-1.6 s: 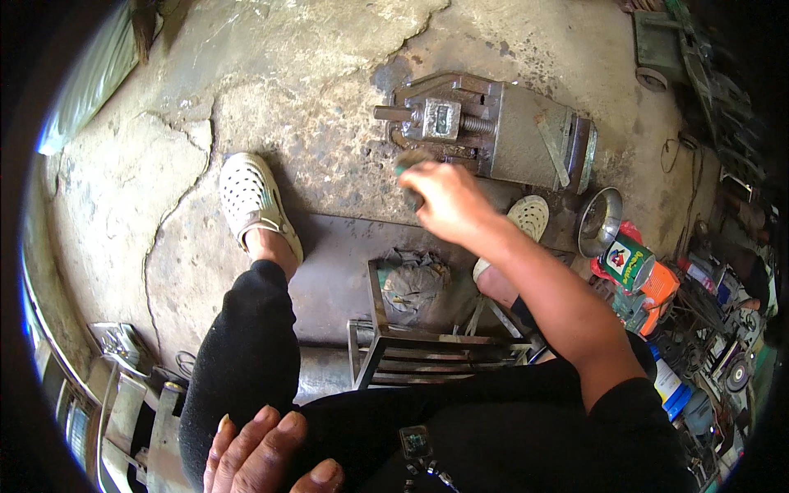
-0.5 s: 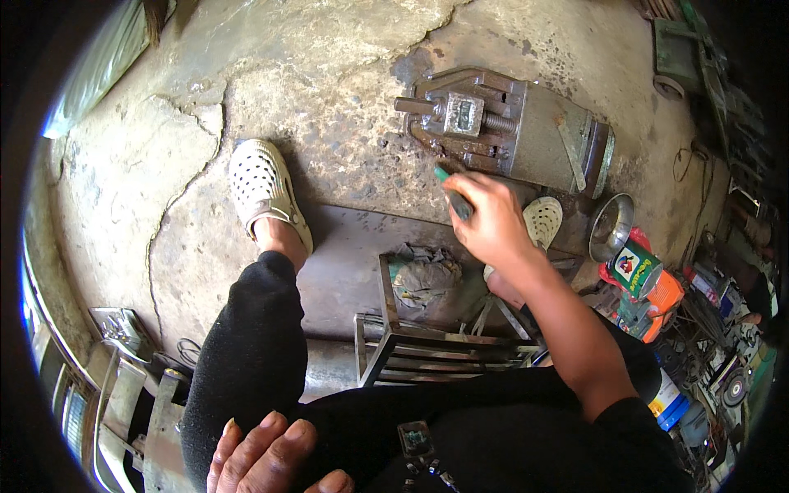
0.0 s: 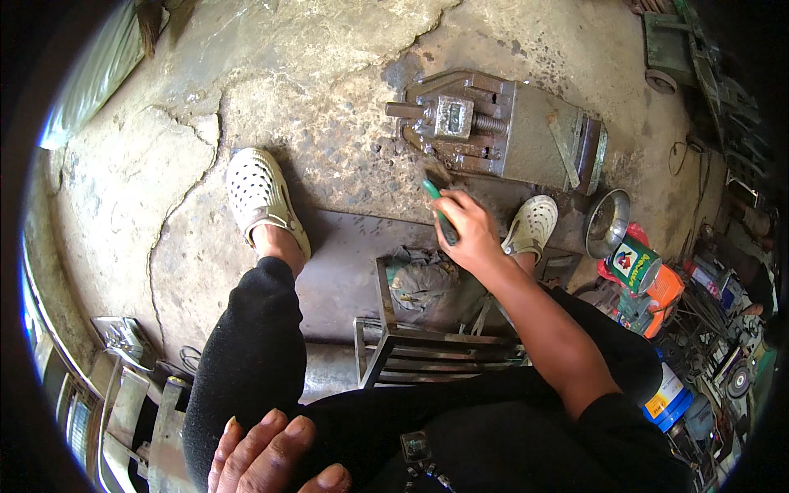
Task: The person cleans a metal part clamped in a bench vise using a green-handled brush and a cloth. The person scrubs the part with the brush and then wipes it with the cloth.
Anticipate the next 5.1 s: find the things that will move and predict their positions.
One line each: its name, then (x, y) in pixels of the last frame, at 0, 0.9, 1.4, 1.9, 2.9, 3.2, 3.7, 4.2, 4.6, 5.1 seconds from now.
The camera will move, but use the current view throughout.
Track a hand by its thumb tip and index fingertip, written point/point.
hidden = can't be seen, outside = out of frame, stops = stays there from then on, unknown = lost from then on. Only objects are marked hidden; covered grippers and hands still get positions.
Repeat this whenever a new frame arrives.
green-handled paintbrush: (436, 201) (462, 193) (472, 194) (462, 199) (447, 221) (438, 259) (560, 145) stops
left hand: outside/(326, 453) outside/(347, 443) outside/(351, 442) unknown
right hand: (442, 223)/(434, 204) (460, 204)/(458, 189) (472, 216)/(474, 199) (462, 221)/(458, 200) (454, 234)/(449, 223) (448, 263)/(446, 253) (593, 170)/(581, 156) (449, 205)/(453, 196) (440, 177)/(437, 156) (443, 181)/(437, 156)

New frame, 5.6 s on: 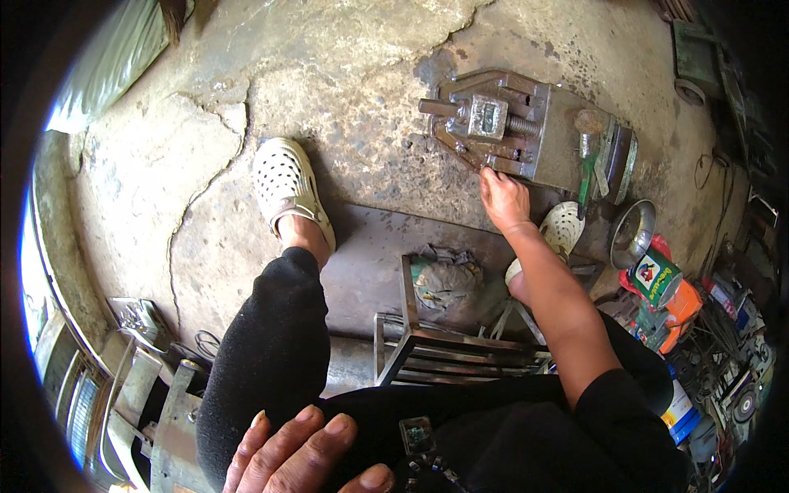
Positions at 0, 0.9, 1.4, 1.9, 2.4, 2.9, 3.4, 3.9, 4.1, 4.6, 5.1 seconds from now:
green-handled paintbrush: (588, 155) (588, 155) (588, 155) (588, 155) (588, 155) (588, 155) (588, 155) (588, 155) (587, 157) (598, 150) (601, 173)
left hand: outside/(373, 455) outside/(377, 451) outside/(370, 457) outside/(369, 457) outside/(371, 451) outside/(362, 451) outside/(353, 444) outside/(363, 439) outside/(368, 440) outside/(372, 456) outside/(385, 461)
right hand: (484, 184)/(479, 167) (491, 186)/(496, 174) (493, 171)/(506, 174) (503, 175)/(508, 177) (479, 182)/(480, 171) (483, 171)/(471, 151) (609, 228)/(603, 222) (588, 206)/(593, 204) (575, 194)/(598, 184) (601, 196)/(607, 186) (625, 184)/(630, 173)

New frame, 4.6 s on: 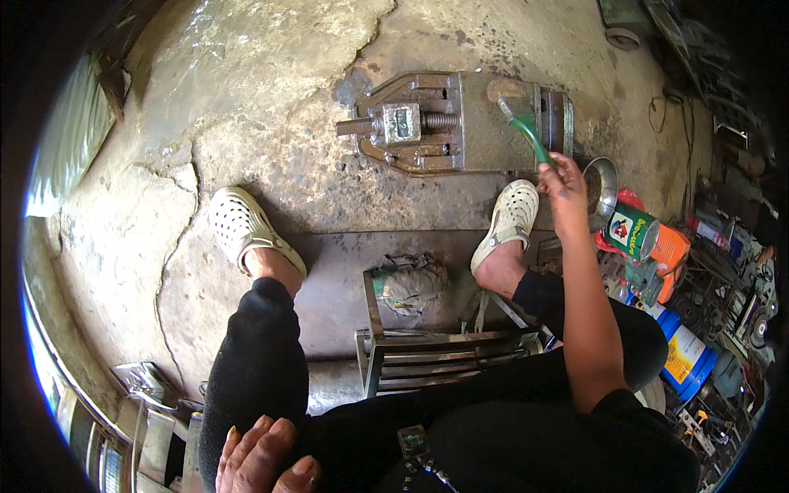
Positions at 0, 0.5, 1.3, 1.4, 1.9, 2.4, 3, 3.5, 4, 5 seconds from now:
green-handled paintbrush: (521, 122) (500, 142) (510, 102) (506, 102) (504, 109) stops
flat metal scraper strip: (534, 141) (534, 141) (534, 141) (534, 141) (536, 154) (520, 183) (510, 189) (456, 161) (457, 136) (484, 164)
left hand: outside/(303, 448) outside/(310, 451) outside/(345, 429) outside/(344, 429) outside/(350, 430) outside/(355, 448) outside/(343, 448) outside/(335, 446) unknown
right hand: (541, 166)/(547, 155) (550, 146)/(553, 134) (561, 112)/(550, 109) (550, 107)/(544, 109) (541, 182)/(549, 178) (552, 210)/(550, 202) (532, 173)/(528, 170) (488, 177)/(465, 155) (490, 150)/(472, 134) (494, 158)/(472, 142)

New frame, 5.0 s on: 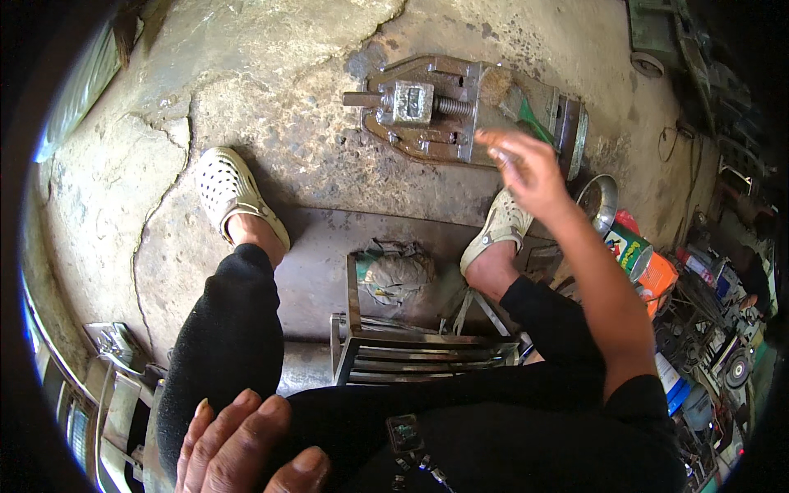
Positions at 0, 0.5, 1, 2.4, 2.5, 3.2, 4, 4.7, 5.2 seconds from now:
flat metal scraper strip: (499, 155) (489, 78) (507, 58) (469, 74) (468, 74) (486, 104) (483, 113) (495, 102) (495, 88)
left hand: outside/(306, 435) (449, 492)/(374, 405) (296, 479)/(137, 229) (188, 170)/(185, 150) (188, 170)/(185, 150) (187, 174)/(183, 155) (189, 179)/(186, 157) (193, 183)/(189, 162) (196, 183)/(193, 160)
right hand: (504, 154)/(484, 133) (492, 86)/(484, 76) (513, 71)/(502, 55) (468, 92)/(458, 87) (469, 93)/(457, 88) (486, 120)/(469, 101) (493, 125)/(474, 113) (501, 121)/(480, 103) (514, 99)/(480, 92)

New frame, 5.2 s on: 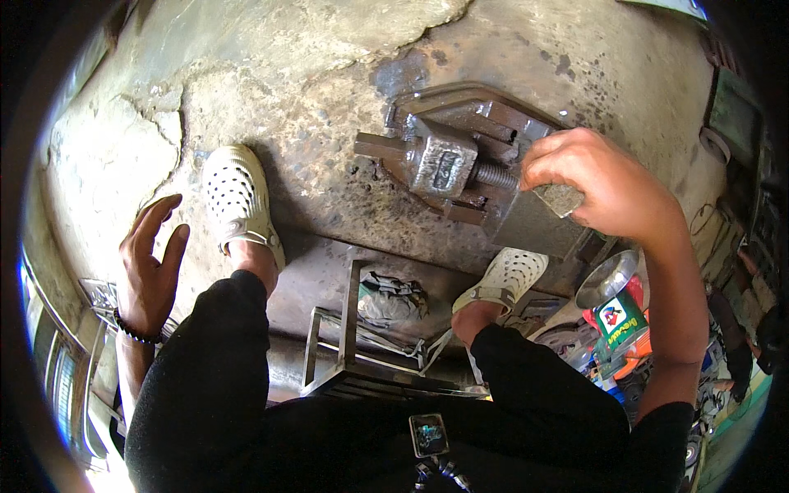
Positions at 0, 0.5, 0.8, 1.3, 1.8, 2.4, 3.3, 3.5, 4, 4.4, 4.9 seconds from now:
flat metal scraper strip: (554, 195) (536, 209) (562, 220) (544, 142) (549, 191) (557, 202) (551, 197) (561, 188) (564, 188) (531, 169) (506, 165)
left hand: (178, 227)/(174, 196) (178, 230)/(173, 200) (179, 231)/(175, 201) (179, 233)/(174, 203) (179, 235)/(174, 203) (182, 235)/(177, 203) (179, 236)/(175, 206) (178, 236)/(175, 205) (181, 236)/(177, 206) (178, 239)/(176, 205) (204, 226)/(197, 195)
right hand: (570, 200)/(534, 178) (548, 212)/(530, 197) (566, 232)/(554, 208) (544, 162)/(527, 146) (536, 189)/(529, 179) (540, 196)/(532, 180) (551, 205)/(533, 179) (553, 181)/(536, 159) (558, 193)/(543, 176) (521, 176)/(512, 165) (497, 170)/(486, 163)

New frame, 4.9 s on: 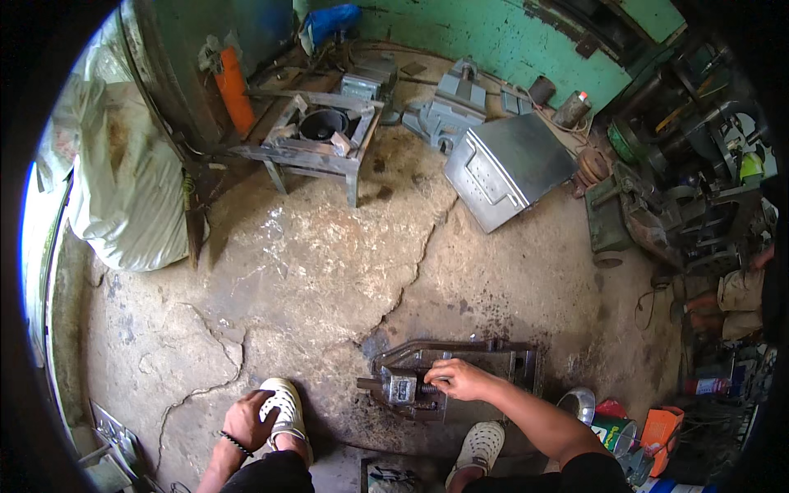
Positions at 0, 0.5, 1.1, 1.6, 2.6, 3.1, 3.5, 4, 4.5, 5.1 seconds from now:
flat metal scraper strip: (438, 378) (440, 380) (442, 380) (452, 386) (452, 393) (452, 379) (440, 375) (445, 381) (444, 389) (444, 391)
right hand: (434, 383)/(427, 381) (434, 382)/(428, 380) (440, 384)/(433, 380) (449, 386)/(436, 380) (457, 400)/(440, 387) (455, 380)/(437, 377) (452, 378)/(430, 372) (445, 379)/(435, 377) (441, 390)/(429, 381) (441, 393)/(429, 384)

